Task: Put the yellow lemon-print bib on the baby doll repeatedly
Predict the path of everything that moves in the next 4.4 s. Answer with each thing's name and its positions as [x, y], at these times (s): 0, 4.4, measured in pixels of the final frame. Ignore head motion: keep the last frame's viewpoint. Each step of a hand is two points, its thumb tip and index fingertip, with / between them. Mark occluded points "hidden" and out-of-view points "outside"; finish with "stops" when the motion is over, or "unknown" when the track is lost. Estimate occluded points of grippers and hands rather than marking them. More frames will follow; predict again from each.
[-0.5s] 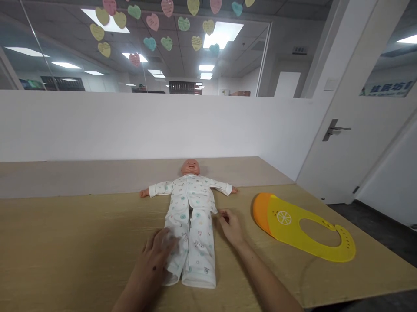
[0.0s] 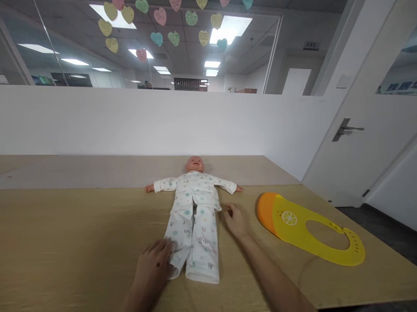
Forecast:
yellow lemon-print bib: [304, 225] [213, 226]
left hand: [158, 260]/[172, 250] [159, 225]/[175, 217]
right hand: [227, 212]/[224, 207] [237, 185]/[229, 173]

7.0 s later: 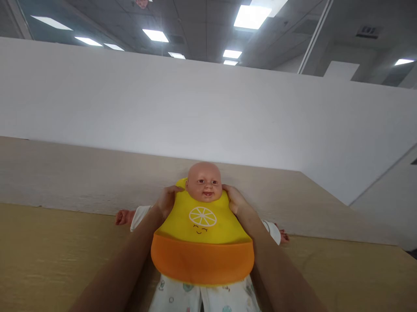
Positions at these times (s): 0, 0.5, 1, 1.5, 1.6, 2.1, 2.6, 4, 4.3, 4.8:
baby doll in white pajamas: [203, 247] [204, 250] [204, 250] [207, 254] stops
left hand: [184, 191]/[196, 183] [185, 185]/[195, 182] [190, 188]/[194, 182] [194, 195]/[203, 194] [193, 193]/[202, 192] [185, 189]/[190, 182] [181, 195]/[185, 187] [185, 188]/[185, 178] [186, 186]/[184, 180] [180, 175]/[187, 178]
right hand: [216, 187]/[210, 188] [209, 192]/[202, 192] [212, 191]/[205, 187] [214, 191]/[208, 187] stops

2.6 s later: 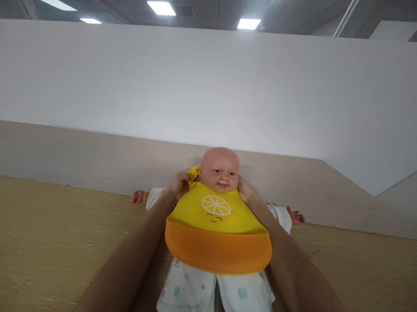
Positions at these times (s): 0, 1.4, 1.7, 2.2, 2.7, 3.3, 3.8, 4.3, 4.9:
left hand: [192, 181]/[196, 173] [196, 175]/[196, 165] [197, 173]/[195, 166] [191, 161]/[198, 164] [201, 175]/[204, 169] [203, 175]/[201, 171] [202, 172]/[201, 173] stops

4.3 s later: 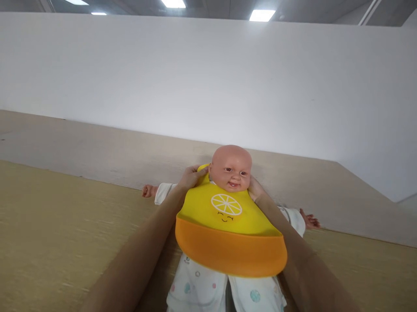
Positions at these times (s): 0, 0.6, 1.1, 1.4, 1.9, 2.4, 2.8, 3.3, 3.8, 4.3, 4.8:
left hand: [210, 169]/[209, 172] [210, 169]/[209, 170] [211, 168]/[206, 174] [211, 167]/[206, 172] [207, 166]/[206, 170] [205, 163]/[207, 168] [209, 165]/[208, 172] [209, 176]/[200, 180] unknown

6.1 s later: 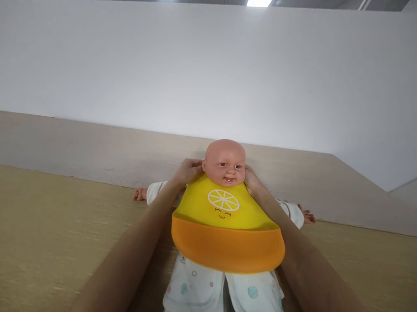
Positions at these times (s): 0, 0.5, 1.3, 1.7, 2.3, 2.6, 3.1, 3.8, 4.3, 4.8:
yellow lemon-print bib: [225, 216] [222, 212] [219, 209] [219, 209] [217, 206] [216, 204] [217, 202] [220, 202] stops
left hand: [211, 169]/[209, 171] [207, 167]/[206, 169] [204, 169]/[206, 174] [203, 171]/[207, 174] [202, 170]/[204, 175] [202, 175]/[202, 170] [201, 185]/[197, 179] [219, 229]/[224, 218] [168, 207]/[176, 197] [157, 203]/[164, 193]
right hand: [231, 168]/[228, 166] [236, 170]/[229, 167] [237, 175]/[230, 174] [236, 176]/[229, 175] [236, 174]/[231, 176] [243, 180]/[238, 178] [248, 197]/[246, 186] [255, 189]/[248, 186] [286, 224]/[276, 209] [281, 218]/[278, 207]

